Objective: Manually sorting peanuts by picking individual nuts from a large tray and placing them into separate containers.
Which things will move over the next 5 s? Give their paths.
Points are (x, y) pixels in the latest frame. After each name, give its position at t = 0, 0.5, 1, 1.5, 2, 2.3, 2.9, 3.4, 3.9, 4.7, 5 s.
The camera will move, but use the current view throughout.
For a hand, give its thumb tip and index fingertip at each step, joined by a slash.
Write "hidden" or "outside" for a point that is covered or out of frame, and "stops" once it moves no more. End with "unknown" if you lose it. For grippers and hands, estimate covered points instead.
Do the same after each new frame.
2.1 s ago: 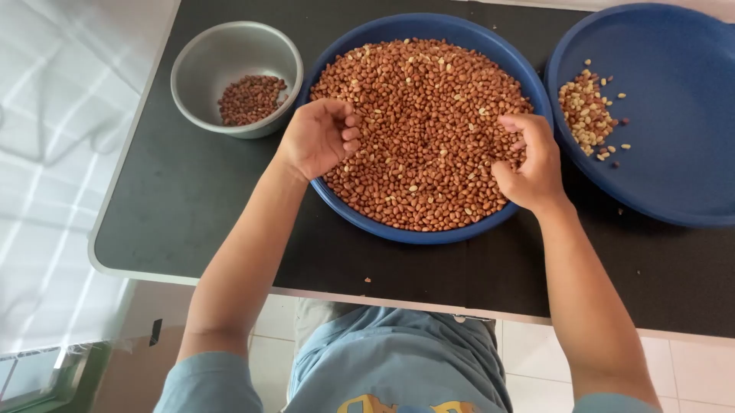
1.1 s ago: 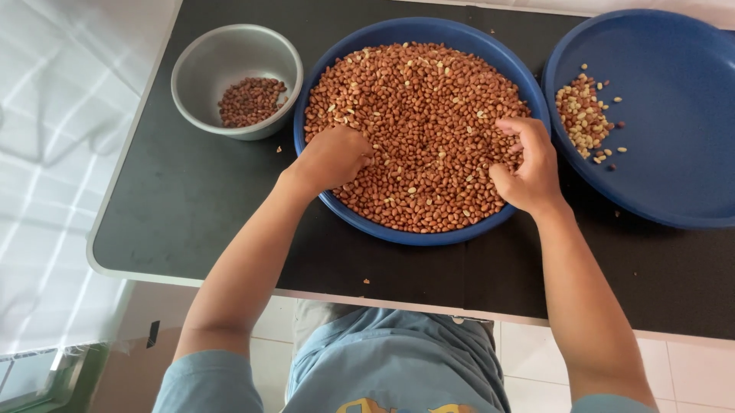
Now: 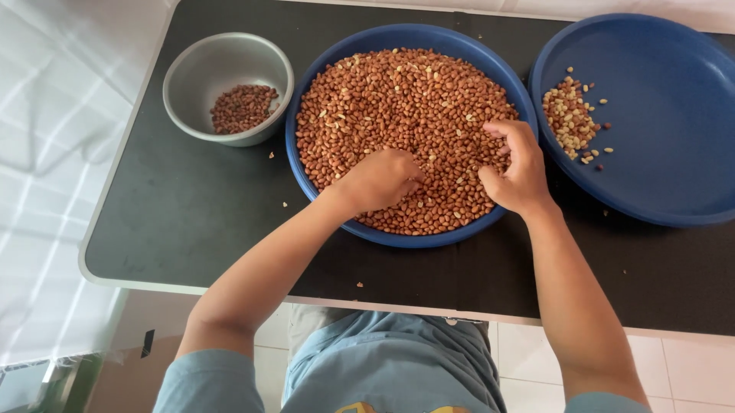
small handful of dark peanuts: (295, 116) (251, 97) (210, 80) hidden hidden hidden hidden hidden hidden hidden hidden
left hand: (419, 184)/(415, 182) (407, 158)/(411, 153) (205, 76)/(225, 75) (283, 68)/(214, 8) (422, 129)/(384, 69) (466, 123)/(428, 85) (433, 207)/(406, 170) (377, 139)/(415, 92) (403, 130)/(388, 117) (353, 150)/(348, 123) (354, 150)/(347, 130)
right hand: (490, 168)/(485, 127) (489, 168)/(483, 127) (489, 166)/(485, 128) (490, 168)/(485, 129) (490, 169)/(482, 129) (489, 172)/(481, 130) (490, 171)/(482, 129) (491, 173)/(483, 129) (490, 169)/(483, 129) (423, 194)/(421, 188) (424, 189)/(421, 179)

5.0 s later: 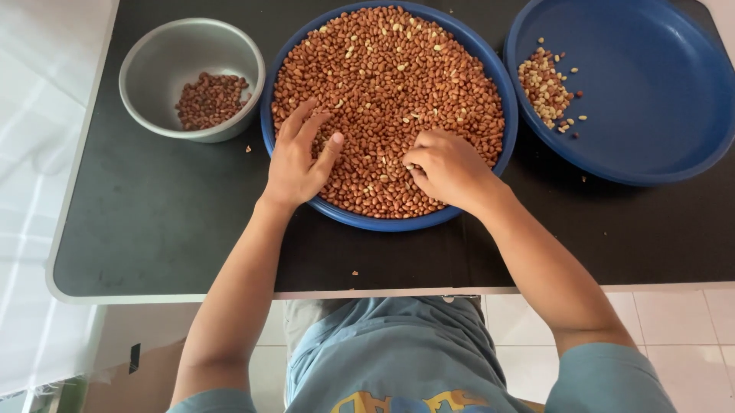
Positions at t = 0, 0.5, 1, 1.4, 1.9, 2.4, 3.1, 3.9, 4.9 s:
small handful of pale peanuts: (410, 168) hidden hidden hidden hidden hidden hidden hidden (459, 119)
right hand: (413, 170)/(408, 159) (492, 111)/(482, 93) (460, 129)/(456, 122) (491, 105)/(486, 109) (419, 173)/(411, 167) (411, 186)/(399, 180) (401, 161)/(393, 152) (387, 183)/(380, 178) (467, 91)/(440, 93)

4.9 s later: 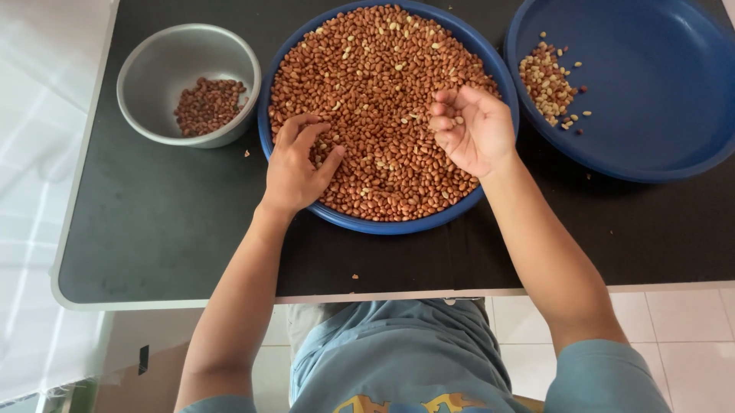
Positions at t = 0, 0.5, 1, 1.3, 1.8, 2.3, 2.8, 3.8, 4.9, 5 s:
small handful of pale peanuts: (457, 119) (501, 124) hidden hidden hidden hidden (474, 122) hidden hidden hidden
right hand: (464, 90)/(437, 94) (488, 106)/(470, 109) (402, 211)/(395, 166) (404, 150)/(402, 126) (364, 193)/(359, 182) (365, 195)/(362, 188) (472, 89)/(466, 97) (427, 156)/(412, 147) (456, 151)/(460, 153) (447, 154)/(452, 159)

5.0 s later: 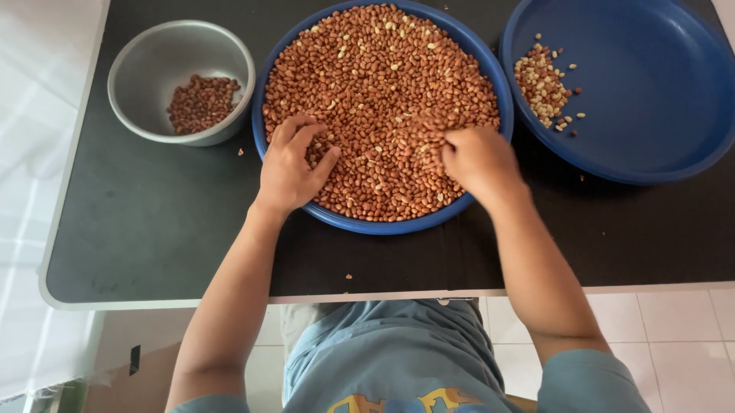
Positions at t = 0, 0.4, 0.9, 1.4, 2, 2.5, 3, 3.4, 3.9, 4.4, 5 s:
right hand: (442, 153)/(447, 158) (397, 171)/(405, 131) (461, 146)/(449, 133) (437, 153)/(427, 141) (417, 154)/(401, 144) (420, 162)/(400, 146) (422, 152)/(404, 142) (424, 191)/(404, 174) (401, 193)/(386, 186) (404, 206)/(391, 194) (466, 113)/(452, 113)

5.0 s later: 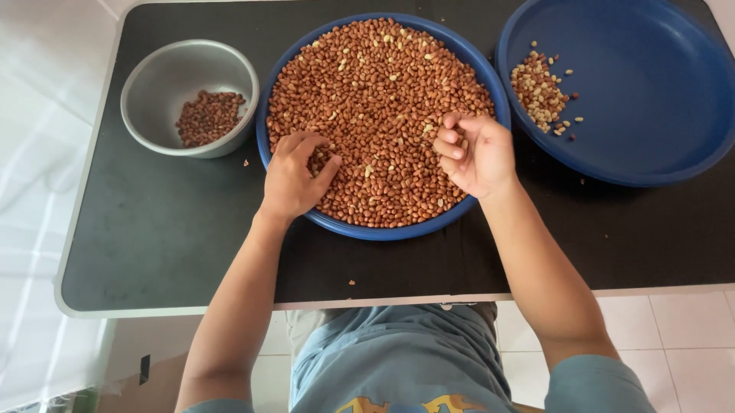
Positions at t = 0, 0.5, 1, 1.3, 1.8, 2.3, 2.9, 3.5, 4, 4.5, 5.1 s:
small handful of pale peanuts: (463, 142) hidden hidden hidden hidden (487, 140) (572, 89) hidden hidden hidden hidden
left hand: (340, 153)/(326, 141) (340, 156)/(327, 143) (341, 155)/(327, 144) (339, 155)/(327, 142) (341, 155)/(327, 143) (341, 156)/(327, 142) (337, 159)/(328, 143) (344, 158)/(328, 142) (341, 157)/(326, 138) (340, 159)/(326, 137) (358, 183)/(338, 134)
right hand: (463, 121)/(449, 122) (441, 133)/(423, 140) (423, 184)/(413, 181) (441, 132)/(431, 150) (417, 188)/(412, 179) (467, 110)/(482, 119) (611, 46)/(596, 67) (384, 188)/(425, 111) (356, 141)/(361, 70) (342, 139)/(362, 78) (376, 199)/(374, 124)

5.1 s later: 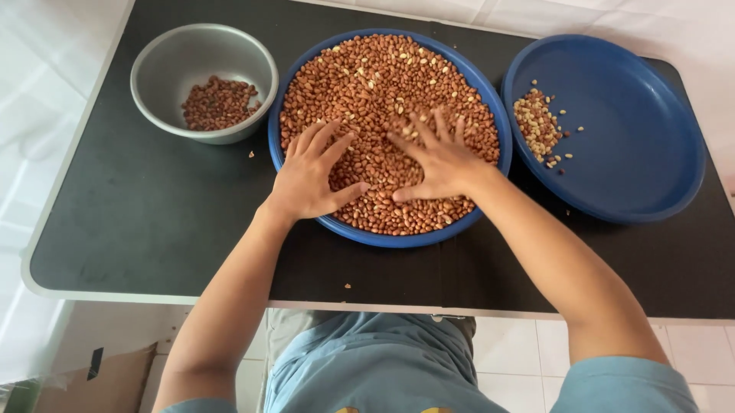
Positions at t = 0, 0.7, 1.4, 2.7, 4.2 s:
left hand: (368, 187)/(352, 136) (382, 175)/(373, 108) (401, 178)/(376, 76) (379, 167)/(385, 113) (354, 123)/(349, 113)
right hand: (386, 204)/(389, 132) (409, 153)/(396, 113) (406, 145)/(413, 103) (391, 165)/(406, 118) (419, 150)/(421, 125)

